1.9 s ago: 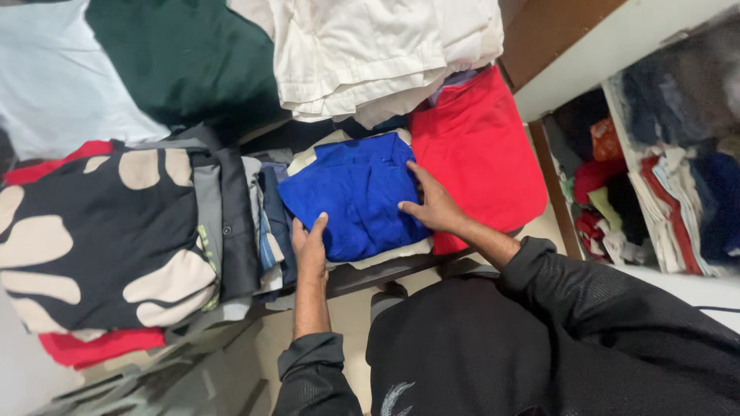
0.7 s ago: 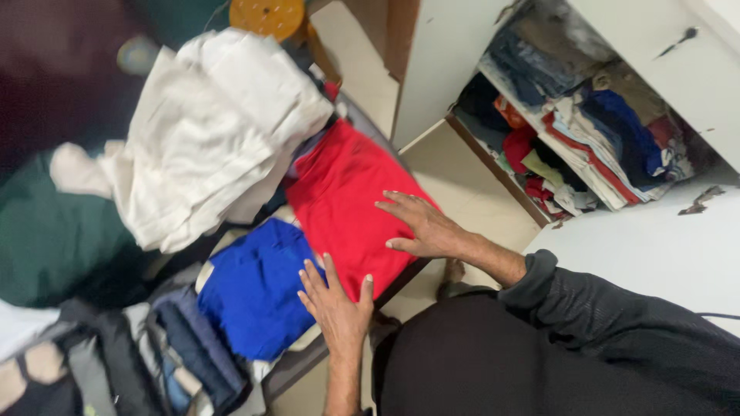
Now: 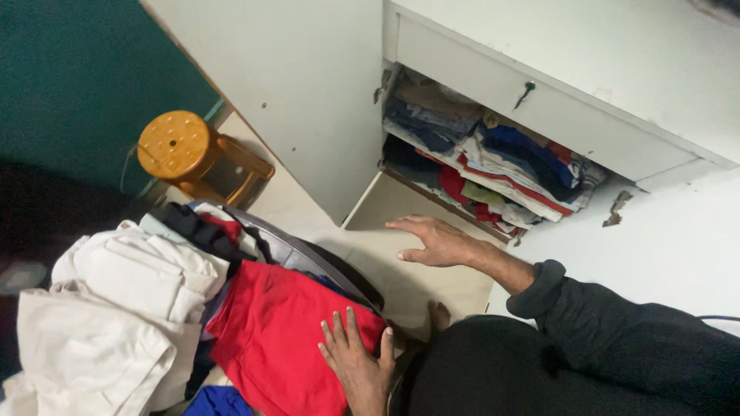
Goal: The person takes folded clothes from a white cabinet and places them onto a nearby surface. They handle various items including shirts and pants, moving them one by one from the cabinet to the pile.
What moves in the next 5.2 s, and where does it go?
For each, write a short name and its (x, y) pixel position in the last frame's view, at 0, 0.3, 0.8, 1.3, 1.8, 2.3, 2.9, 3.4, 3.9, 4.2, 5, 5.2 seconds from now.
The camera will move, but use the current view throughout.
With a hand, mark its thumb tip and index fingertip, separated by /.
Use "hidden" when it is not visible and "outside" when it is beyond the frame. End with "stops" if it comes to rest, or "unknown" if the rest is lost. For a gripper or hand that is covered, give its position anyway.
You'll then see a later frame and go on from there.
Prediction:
black folded garment: hidden hidden outside outside outside outside (509, 43) (513, 43) (496, 41) (477, 55) (388, 179) (372, 243)
left hand: (388, 330)/(347, 308) (397, 290)/(362, 266) (453, 183)/(423, 156) (517, 51)/(501, 20) outside outside outside outside outside outside (392, 198)/(357, 194) (354, 293)/(325, 277)
right hand: (401, 260)/(389, 224) (437, 215)/(426, 182) outside outside outside outside outside outside outside outside (426, 146)/(382, 137) (396, 235)/(347, 205)

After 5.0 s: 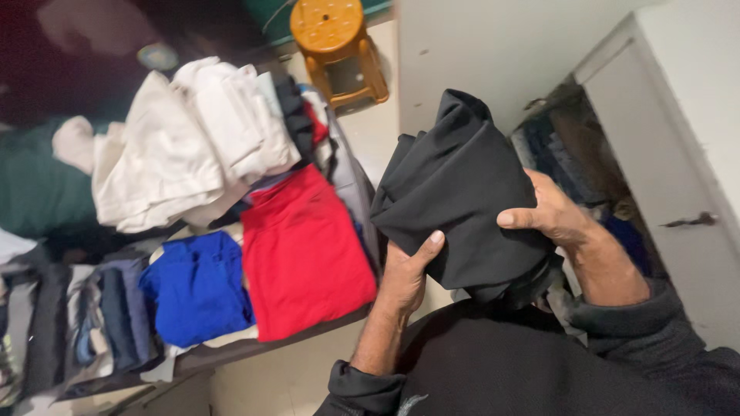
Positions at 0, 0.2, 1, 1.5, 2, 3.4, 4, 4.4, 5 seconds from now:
black folded garment: (465, 202) (386, 249) (287, 292) (176, 321) (160, 303) (137, 272) (137, 272) hidden hidden
left hand: (440, 236)/(424, 202) (352, 274)/(348, 238) (254, 323)/(258, 293) (134, 341)/(157, 314) (137, 313)/(122, 311) (226, 336)/(196, 296) (342, 324)/(319, 276) (396, 314)/(380, 266) (509, 289)/(499, 238)
right hand: (505, 221)/(486, 174) (415, 266)/(410, 201) (299, 285)/(301, 258) (187, 318)/(200, 287) (173, 310)/(198, 266) (227, 316)/(244, 266) (415, 257)/(454, 221) (493, 271)/(537, 240) (697, 281)/outside

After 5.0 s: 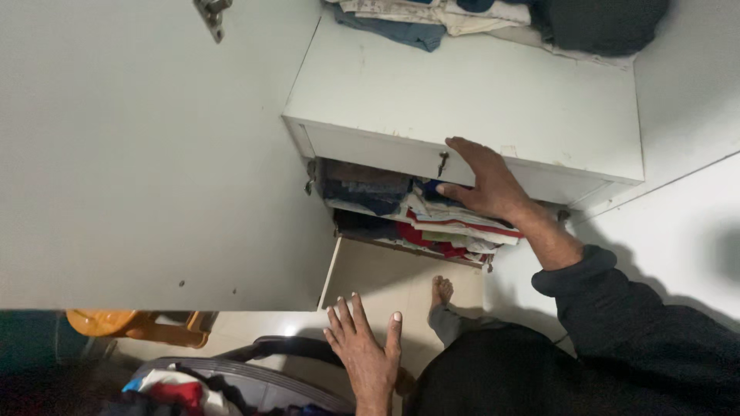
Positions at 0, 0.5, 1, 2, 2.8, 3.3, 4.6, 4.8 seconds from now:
folded blue jeans with studs: (480, 5) (480, 5) (480, 5) outside (428, 108) (416, 113) (347, 244) (318, 312)
left hand: (396, 315)/(353, 297) (437, 184)/(407, 156) (436, 89)/(416, 65) (423, 47)/(402, 43) (387, 55)/(375, 72) (397, 53)/(369, 65) (329, 300)/(311, 289) outside/(279, 392)
right hand: (442, 191)/(450, 143) (474, 54)/(496, 8) outside outside (441, 87)/(428, 40) (438, 53)/(473, 21) (354, 213)/(333, 181) (315, 302)/(286, 263)

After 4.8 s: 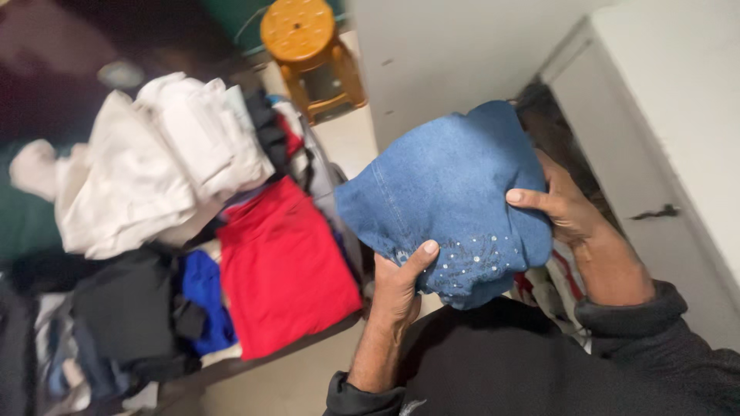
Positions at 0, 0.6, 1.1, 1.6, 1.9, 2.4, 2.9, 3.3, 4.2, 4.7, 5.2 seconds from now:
folded blue jeans with studs: (445, 202) (290, 266) (243, 275) (244, 266) (235, 275) (253, 241) stops
left hand: (433, 245)/(414, 212) (253, 325)/(245, 289) (243, 321)/(226, 316) (254, 311)/(245, 306) (231, 343)/(211, 353) (219, 263)/(199, 236) (240, 254)/(211, 230) (269, 261)/(235, 228) (338, 229)/(307, 207) (514, 182)/(508, 149) (641, 127)/(648, 101)
right hand: (511, 196)/(503, 149) (335, 238)/(311, 237) (224, 254)/(205, 223) (213, 240)/(183, 218) (218, 268)/(206, 231) (234, 296)/(212, 242) (234, 291)/(220, 239) (278, 271)/(288, 221) (554, 193)/(588, 152) (690, 148)/outside outside

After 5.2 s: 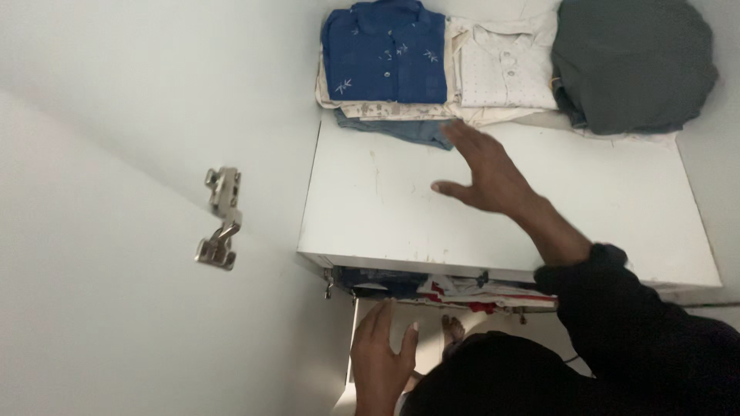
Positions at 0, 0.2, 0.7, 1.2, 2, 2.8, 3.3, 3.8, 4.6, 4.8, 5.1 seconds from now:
blue shirt with white leaf print: (385, 54) (385, 54) (385, 54) (381, 44) (402, 174) (414, 236) (416, 313) (391, 402) outside outside outside
left hand: (414, 326)/(391, 300) (427, 279)/(405, 258) (432, 198)/(410, 185) (415, 148)/(391, 134) (386, 170)/(381, 172) (396, 256)/(384, 251) (402, 339)/(386, 322) outside outside outside outside
right hand: (436, 189)/(444, 128) (421, 137)/(421, 78) (390, 91)/(376, 49) (395, 57)/(392, 34) (454, 181)/(427, 161) (435, 216)/(426, 163) (417, 269)/(395, 244) (374, 362)/(353, 349) outside outside outside

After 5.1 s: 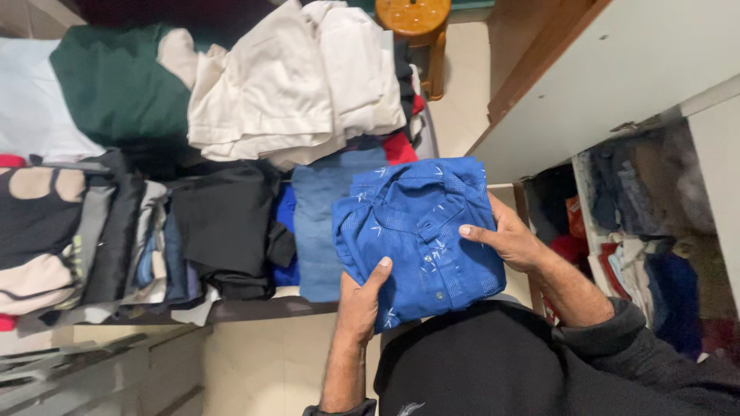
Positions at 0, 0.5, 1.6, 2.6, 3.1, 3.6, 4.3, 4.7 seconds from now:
blue shirt with white leaf print: (419, 240) (410, 261) (220, 243) (226, 215) stops
left hand: (388, 261)/(383, 239) (388, 285)/(373, 262) (181, 252)/(184, 236) (242, 223)/(210, 198) (247, 243)/(212, 211) (295, 278)/(264, 235) (393, 321)/(374, 270) (455, 301)/(444, 247)
right hand: (463, 230)/(456, 191) (448, 247)/(432, 203) (262, 233)/(264, 202) (246, 230)/(247, 192) (264, 254)/(275, 210) (327, 272)/(352, 228) (453, 292)/(492, 255) (534, 293)/(576, 264)

